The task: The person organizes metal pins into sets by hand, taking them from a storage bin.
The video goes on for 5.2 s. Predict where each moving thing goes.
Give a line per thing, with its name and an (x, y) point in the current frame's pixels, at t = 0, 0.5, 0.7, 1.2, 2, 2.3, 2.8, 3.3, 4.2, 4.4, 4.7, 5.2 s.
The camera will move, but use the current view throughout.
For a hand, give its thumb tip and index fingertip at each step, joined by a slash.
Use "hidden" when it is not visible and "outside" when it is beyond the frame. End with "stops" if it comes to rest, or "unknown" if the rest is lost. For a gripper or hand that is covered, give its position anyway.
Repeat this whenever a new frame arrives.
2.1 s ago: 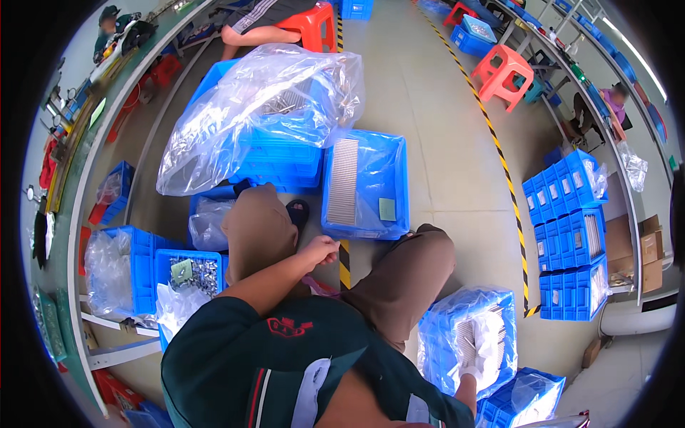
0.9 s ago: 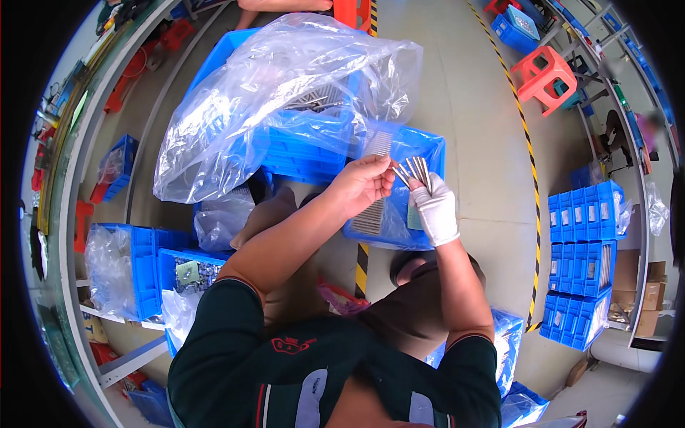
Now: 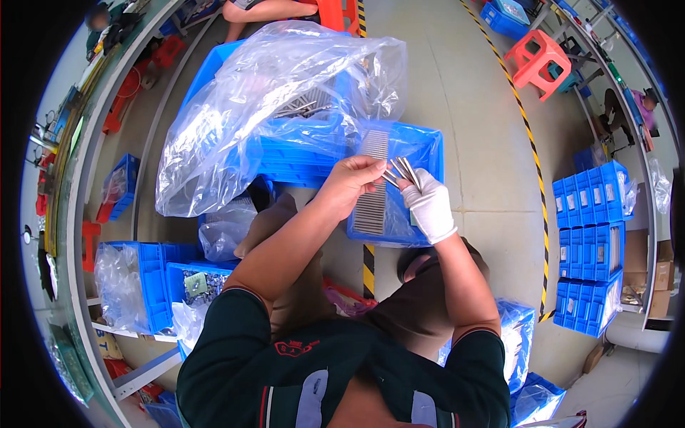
bunch of metal pins: (402, 174) (404, 177) (401, 180) (398, 183) (390, 189) (389, 192) (383, 196) (402, 170) (381, 196) (381, 204) (379, 187) (395, 173)
left hand: (381, 163)/(386, 166) (379, 159)/(384, 164) (382, 166)/(387, 169) (378, 162)/(381, 165) (382, 165)/(384, 170) (386, 170)/(387, 174) (384, 172)/(387, 174) (364, 146)/(370, 151) (384, 154)/(374, 161) (394, 163)/(384, 165) (378, 147)/(373, 153) (369, 151)/(375, 164)
right hand: (402, 182)/(405, 181) (402, 183)/(399, 186) (401, 186)/(396, 189) (398, 187)/(396, 197) (391, 189)/(391, 203) (389, 191)/(388, 204) (384, 197)/(382, 208) (405, 179)/(392, 188) (387, 188)/(380, 194) (381, 202)/(372, 210) (379, 195)/(370, 198) (396, 185)/(389, 185)

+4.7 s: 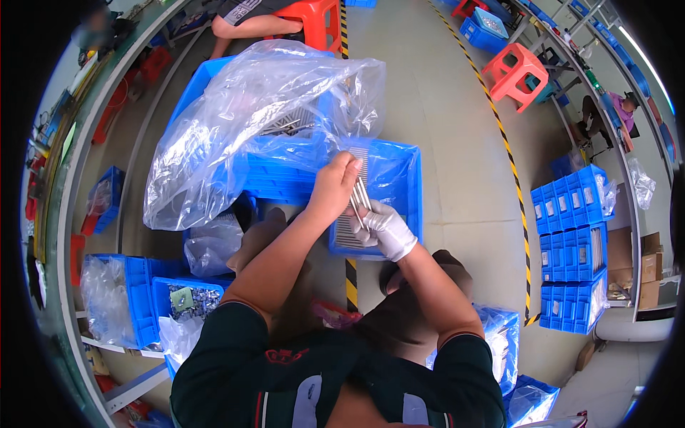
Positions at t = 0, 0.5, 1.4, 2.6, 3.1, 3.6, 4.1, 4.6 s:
bunch of metal pins: (360, 201) (375, 188) (380, 188) (377, 195) (370, 198) (367, 204) (364, 206) (362, 210)
left hand: (359, 163)/(354, 169) (350, 167)/(356, 180) (357, 183)/(361, 186) (354, 177)/(358, 182) (363, 190)/(364, 191) (357, 185)/(358, 189) (357, 182)/(357, 186) (359, 187)/(361, 190)
right hand: (360, 209)/(351, 212) (376, 199)/(369, 199) (380, 198)/(383, 196) (377, 199)/(374, 206) (373, 201)/(373, 210) (371, 202)/(371, 218) (368, 206)/(369, 219) (366, 210)/(365, 220)

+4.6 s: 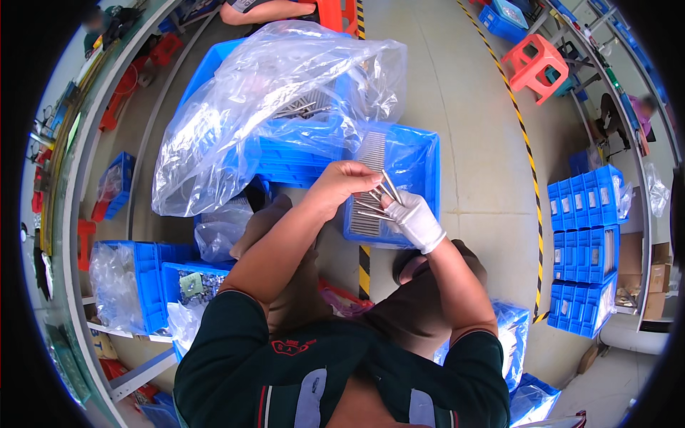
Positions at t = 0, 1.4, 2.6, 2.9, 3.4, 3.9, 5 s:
bunch of metal pins: (379, 198) (395, 185) hidden hidden hidden hidden hidden
left hand: (377, 175)/(379, 177) (388, 153)/(392, 157) (358, 151)/(365, 161) (357, 151)/(365, 163) (357, 153)/(365, 163) (362, 153)/(368, 160) (367, 155)/(370, 160)
right hand: (383, 199)/(381, 209) (391, 199)/(391, 192) (370, 217)/(369, 214) (373, 208)/(370, 206) (370, 207)/(367, 205) (388, 194)/(370, 196) (482, 200)/(482, 198)

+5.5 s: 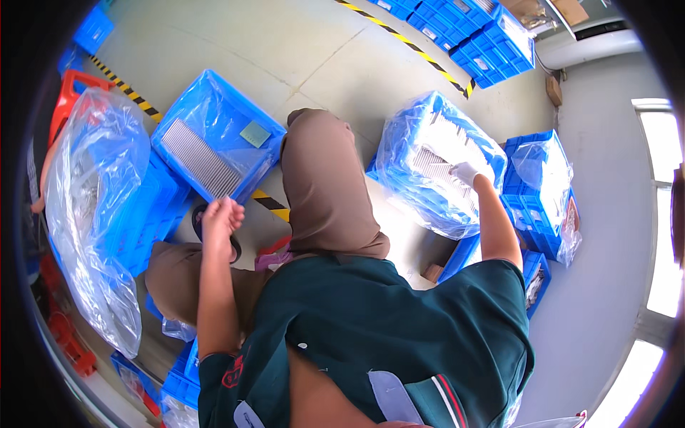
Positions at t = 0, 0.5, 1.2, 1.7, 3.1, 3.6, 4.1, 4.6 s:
bunch of metal pins: hidden hidden hidden hidden hidden (204, 90) (166, 140) (167, 140)
left hand: (226, 198)/(233, 204) (245, 227)/(251, 233) (249, 231)/(253, 237) (250, 228)/(254, 235) (229, 206)/(236, 213) (148, 143)/(159, 143) (148, 160)/(155, 158) (152, 160)/(160, 158)
right hand: (446, 183)/(446, 181) (474, 204)/(476, 200) (454, 192)/(458, 183) (453, 185)/(457, 174) (442, 155)/(443, 156) (205, 96)/(213, 101) (170, 143)/(175, 140) (171, 144)/(175, 139)

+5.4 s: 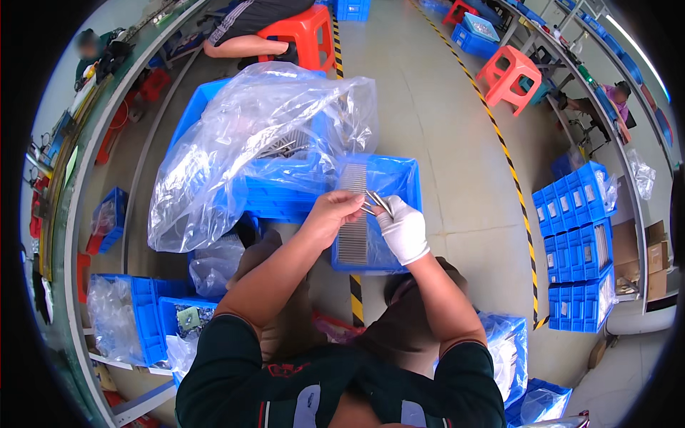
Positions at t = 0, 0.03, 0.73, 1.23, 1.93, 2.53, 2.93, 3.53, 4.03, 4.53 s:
bunch of metal pins: (377, 205) (377, 205) (377, 210) (377, 210) (371, 216) (366, 224) (364, 229) (365, 227) (388, 186) (369, 206)
left hand: (360, 197)/(362, 201) (361, 197)/(363, 201) (359, 196)/(364, 201) (358, 194)/(361, 197) (360, 197)/(362, 199) (362, 206)/(363, 206) (362, 207)/(364, 206) (361, 199)/(362, 201) (365, 187)/(376, 184) (358, 177)/(351, 184)
right hand: (380, 208)/(383, 207) (380, 209)/(384, 207) (377, 212)/(373, 216) (376, 213)/(374, 222) (370, 215)/(370, 225) (366, 222)/(364, 232) (363, 227)/(361, 232) (365, 225)/(363, 229) (375, 186)/(375, 183) (376, 198)/(371, 201)

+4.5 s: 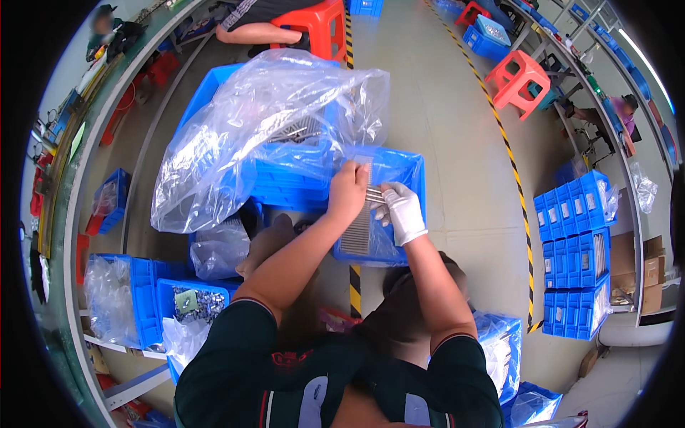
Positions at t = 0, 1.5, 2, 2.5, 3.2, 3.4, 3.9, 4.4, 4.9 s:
bunch of metal pins: (376, 196) (369, 200) (376, 200) (395, 190) (395, 189) (388, 196) (385, 202) (384, 204) (381, 210)
left hand: (366, 167)/(359, 173) (352, 170)/(359, 180) (367, 172)/(375, 182) (368, 186)/(374, 192) (367, 185)/(370, 190) (366, 182)/(370, 188) (368, 195)/(368, 200) (367, 185)/(370, 190) (373, 197)/(372, 201)
right hand: (383, 188)/(378, 191) (368, 202)/(366, 205) (374, 200)/(374, 203) (394, 188)/(399, 195) (394, 189)/(401, 192) (389, 194)/(393, 196) (388, 202)/(393, 203) (386, 201)/(388, 208) (381, 205)/(387, 209)

